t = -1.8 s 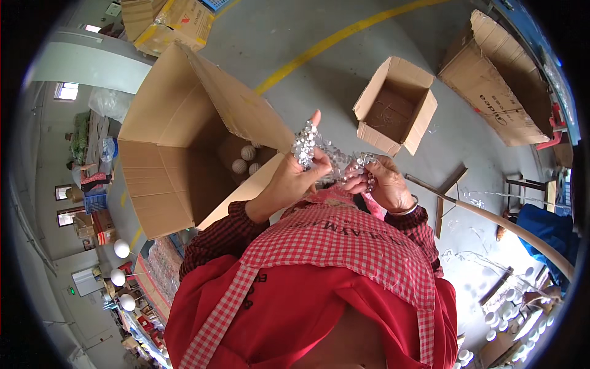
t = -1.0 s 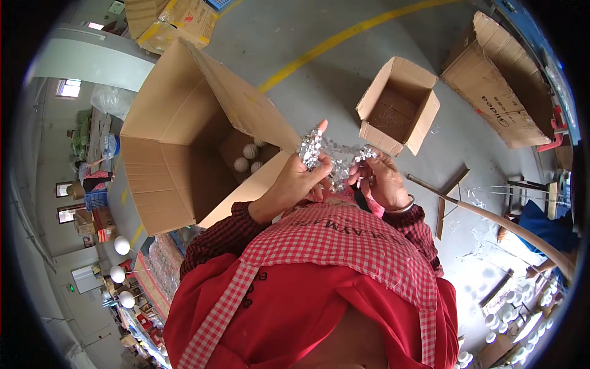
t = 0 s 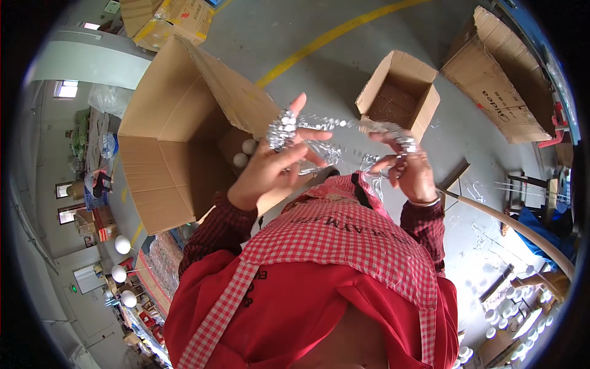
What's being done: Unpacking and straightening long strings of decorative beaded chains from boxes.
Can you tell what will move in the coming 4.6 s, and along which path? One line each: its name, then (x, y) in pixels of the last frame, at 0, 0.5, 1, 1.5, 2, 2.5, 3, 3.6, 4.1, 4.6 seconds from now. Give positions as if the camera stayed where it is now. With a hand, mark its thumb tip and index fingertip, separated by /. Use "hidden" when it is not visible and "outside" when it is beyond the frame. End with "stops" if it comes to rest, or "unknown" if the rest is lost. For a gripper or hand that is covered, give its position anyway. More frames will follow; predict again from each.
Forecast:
bunch of silver beaded chains: (332, 129) (341, 157) (336, 151) (346, 152) (350, 141) (354, 139) (352, 106) (368, 138) (350, 138) (327, 121)
left hand: (304, 142)/(301, 104) (271, 177)/(270, 179) (267, 155)/(276, 173) (284, 170)/(286, 179) (269, 143)/(275, 157) (276, 121)/(282, 135) (322, 118)/(294, 59) (370, 157)/(353, 88) (360, 153)/(341, 93) (282, 129)/(303, 79)
right hand: (412, 141)/(390, 134) (471, 136)/(459, 126) (440, 155)/(430, 152) (454, 153)/(444, 150) (474, 170)/(472, 156) (460, 181)/(455, 178) (443, 174)/(441, 168) (413, 185)/(407, 182) (400, 172)/(398, 173) (421, 157)/(415, 169)

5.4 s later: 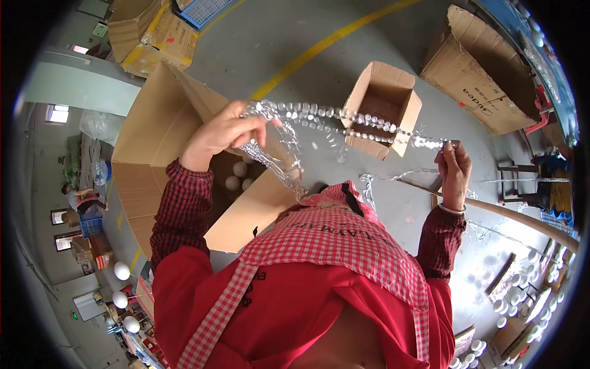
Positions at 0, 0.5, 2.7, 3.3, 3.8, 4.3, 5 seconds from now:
bunch of silver beaded chains: (313, 120) (334, 141) hidden hidden (518, 188) (458, 125) (521, 132)
smaller bunch of silver beaded chains: hidden hidden hidden outside (482, 348) stops
left hand: (262, 133)/(269, 137) (272, 140)/(283, 132) unknown
right hand: (451, 146)/(446, 153) (479, 164)/(475, 164) unknown

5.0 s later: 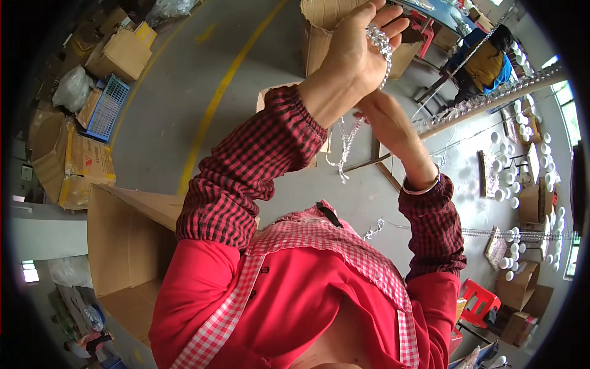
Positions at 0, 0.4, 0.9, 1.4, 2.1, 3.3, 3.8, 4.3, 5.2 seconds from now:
bunch of silver beaded chains: (380, 60) (376, 73) (351, 95) (332, 99) (304, 147) (236, 180) (219, 187) (253, 192) (267, 194)
left hand: (370, 6)/(382, 3) (361, 44)/(362, 33) (343, 129)/(344, 125) (338, 98)/(348, 105) (286, 129)/(309, 138) (162, 168)/(187, 115) (129, 174)/(150, 114) (190, 161)/(199, 144) (231, 205)/(235, 199)
right hand: (357, 100)/(353, 97) (376, 95)/(377, 65) (351, 97)/(340, 65) (335, 100)/(318, 90) (327, 147)/(337, 155) (326, 190)/(330, 183) (292, 193)/(294, 197) (307, 184)/(306, 191) (306, 173)/(301, 177)

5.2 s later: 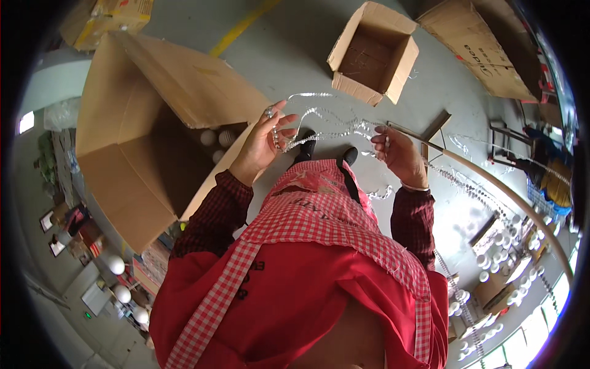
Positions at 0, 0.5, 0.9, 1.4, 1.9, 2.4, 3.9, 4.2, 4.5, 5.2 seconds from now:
bunch of silver beaded chains: (327, 125) (305, 151) (295, 157) (276, 182) (281, 190) (278, 192) (300, 225) (298, 226) (299, 231) (306, 219)
left hand: (275, 112)/(282, 105) (269, 177)/(275, 168) (266, 196)/(270, 187) (251, 199)/(257, 188) (240, 209)/(243, 197) (238, 219)/(239, 208) (261, 256)/(259, 246) (260, 257)/(258, 246) (261, 255)/(259, 244) (261, 247)/(259, 240)
right hand: (387, 134)/(377, 133) (354, 119)/(341, 109) (338, 109)/(334, 105) (321, 156)/(322, 154) (316, 174)/(318, 174) (310, 151)/(311, 151) (328, 194)/(330, 190) (322, 190)/(324, 188) (331, 195)/(328, 194) (358, 207)/(356, 207)

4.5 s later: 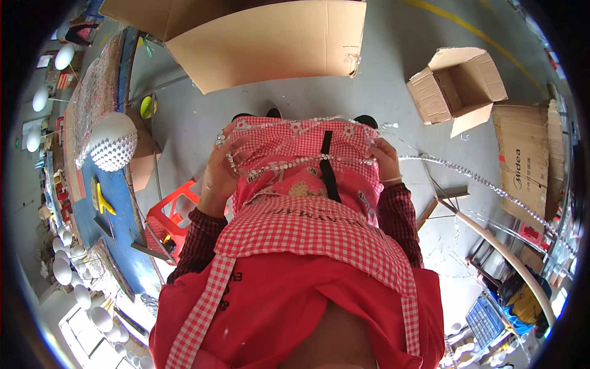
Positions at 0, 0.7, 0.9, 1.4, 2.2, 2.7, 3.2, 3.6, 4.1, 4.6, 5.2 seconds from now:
bunch of silver beaded chains: (304, 155) (317, 153) (317, 152) (329, 152) (339, 155) (345, 154) (347, 161) (347, 163) (362, 165) (373, 144) (416, 84)
left hand: (223, 140)/(233, 126) (226, 140)/(231, 132) (231, 146)/(233, 139) (291, 150)/(297, 135) (342, 163)/(341, 158) (341, 148)/(339, 153) (339, 161)/(340, 162) (344, 161)/(346, 163) (344, 174)/(346, 170) (362, 141)/(369, 134) (300, 58)/(300, 55)
right hand: (373, 147)/(369, 145) (388, 189)/(384, 188) (379, 191)/(378, 189) (334, 194)/(335, 188) (349, 150)/(344, 142) (357, 159)/(356, 154) (360, 159)/(362, 155) (348, 165)/(348, 166) (400, 134)/(392, 123) (384, 159)/(378, 154) (540, 163)/(532, 153)

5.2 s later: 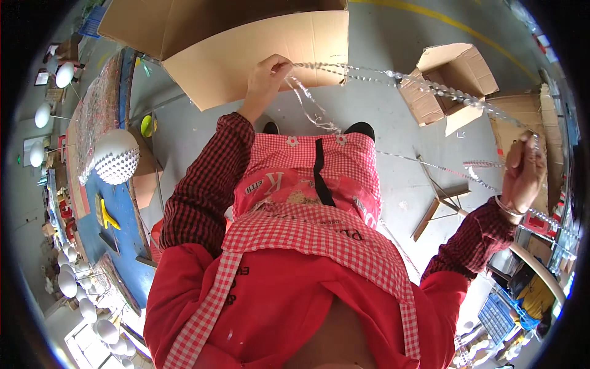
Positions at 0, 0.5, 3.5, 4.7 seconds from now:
bunch of silver beaded chains: (396, 81) (385, 92) hidden (499, 214)
smaller bunch of silver beaded chains: (456, 338) (456, 338) (456, 338) (448, 320)
left hand: (288, 68)/(288, 66) (270, 66)/(272, 66) unknown
right hand: (531, 140)/(521, 132) (517, 152)/(506, 149) (447, 278)/(463, 277) (480, 363)/(478, 354)

